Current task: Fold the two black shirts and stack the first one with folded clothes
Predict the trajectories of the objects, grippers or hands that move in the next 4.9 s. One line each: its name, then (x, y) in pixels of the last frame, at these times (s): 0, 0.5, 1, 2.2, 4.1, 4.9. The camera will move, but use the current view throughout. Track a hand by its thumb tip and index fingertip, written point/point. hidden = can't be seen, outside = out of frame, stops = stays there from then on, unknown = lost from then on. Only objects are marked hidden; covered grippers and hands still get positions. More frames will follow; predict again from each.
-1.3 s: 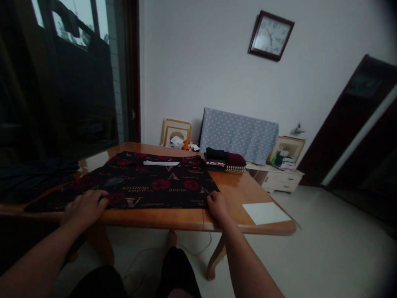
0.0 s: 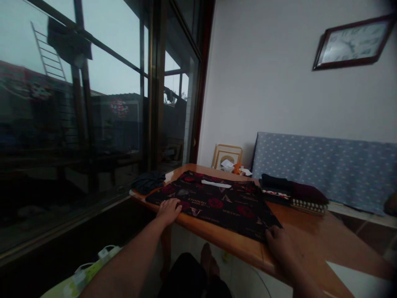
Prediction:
left hand: (181, 207)/(181, 203) (180, 207)/(180, 203) (188, 211)/(190, 211) (193, 203)/(189, 208) (193, 193)/(191, 192) (180, 177)/(178, 178)

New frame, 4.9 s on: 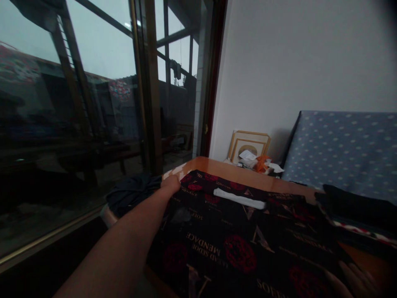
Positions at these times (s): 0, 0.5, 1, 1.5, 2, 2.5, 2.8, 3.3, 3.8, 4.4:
black shirt with red and gold print: (234, 242) (235, 244) (231, 241) (229, 238) (227, 240) (227, 241) (229, 240) (231, 243) (234, 260) (226, 256)
left hand: (181, 183)/(178, 182) (178, 180)/(176, 179) (188, 186)/(186, 182) (191, 188)/(188, 187) (204, 186)/(204, 182) (205, 191)/(206, 188) (204, 188)/(206, 187) (193, 196)/(197, 194) (169, 244)/(177, 236) (173, 259)/(173, 256)

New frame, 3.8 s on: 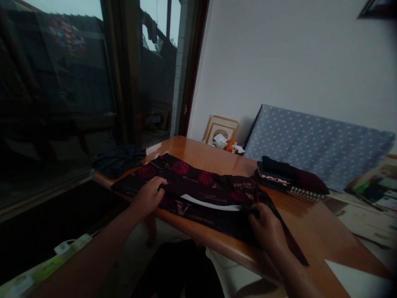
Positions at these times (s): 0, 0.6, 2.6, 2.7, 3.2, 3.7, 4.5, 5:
black shirt with red and gold print: (205, 197) (200, 196) (197, 199) (199, 198) (201, 199) (200, 200) (207, 205) (216, 210)
left hand: (162, 189)/(167, 184) (166, 195)/(164, 196) (186, 173)/(181, 172) (186, 173)/(181, 172) (165, 173)/(166, 172) (163, 171)/(161, 170) (180, 177)/(174, 176) unknown
right hand: (253, 214)/(251, 209) (257, 230)/(250, 226) unknown

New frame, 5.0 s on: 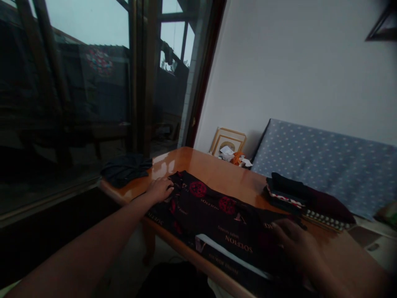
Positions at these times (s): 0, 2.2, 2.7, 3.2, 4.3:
black shirt with red and gold print: (220, 232) (203, 221) (204, 223) (206, 224) (215, 223)
right hand: (275, 226)/(273, 229) (184, 183)/(183, 184) (182, 186)/(180, 187) (184, 185)/(183, 185) (313, 246)/(310, 247)

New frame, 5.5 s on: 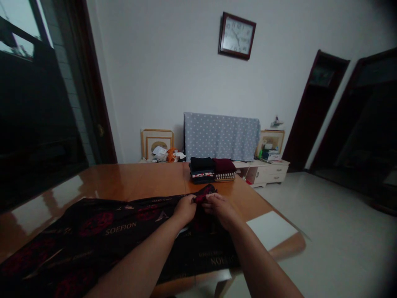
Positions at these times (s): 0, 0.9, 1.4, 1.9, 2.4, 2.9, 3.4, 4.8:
black shirt with red and gold print: (133, 240) (135, 235) (134, 236) (136, 241) (137, 244) (137, 247) (128, 255) (139, 247)
left hand: (198, 203)/(201, 202) (200, 206)/(204, 194) (209, 235)/(209, 216) (196, 217)/(197, 205) (127, 239)/(129, 239) (98, 280)/(107, 264) (79, 268)/(89, 259) (40, 256)/(40, 252)
right hand: (208, 197)/(209, 199) (213, 174)/(202, 178) (217, 176)/(211, 181) (224, 188)/(225, 190) (205, 226)/(208, 230) (196, 234)/(193, 229) (196, 236)/(197, 232) (230, 220)/(236, 215)

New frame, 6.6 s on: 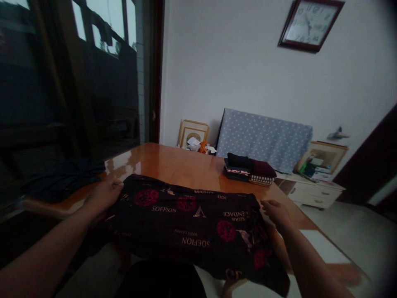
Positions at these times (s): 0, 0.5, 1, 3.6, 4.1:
black shirt with red and gold print: (185, 228) (185, 232) (186, 222) hidden (183, 220)
left hand: (124, 184)/(122, 185) (142, 180)/(146, 174) (143, 169)/(141, 169) (193, 193)/(191, 182) (194, 194)/(191, 184)
right hand: (264, 201)/(261, 206) (248, 199)/(244, 195) (255, 191)/(254, 191) unknown

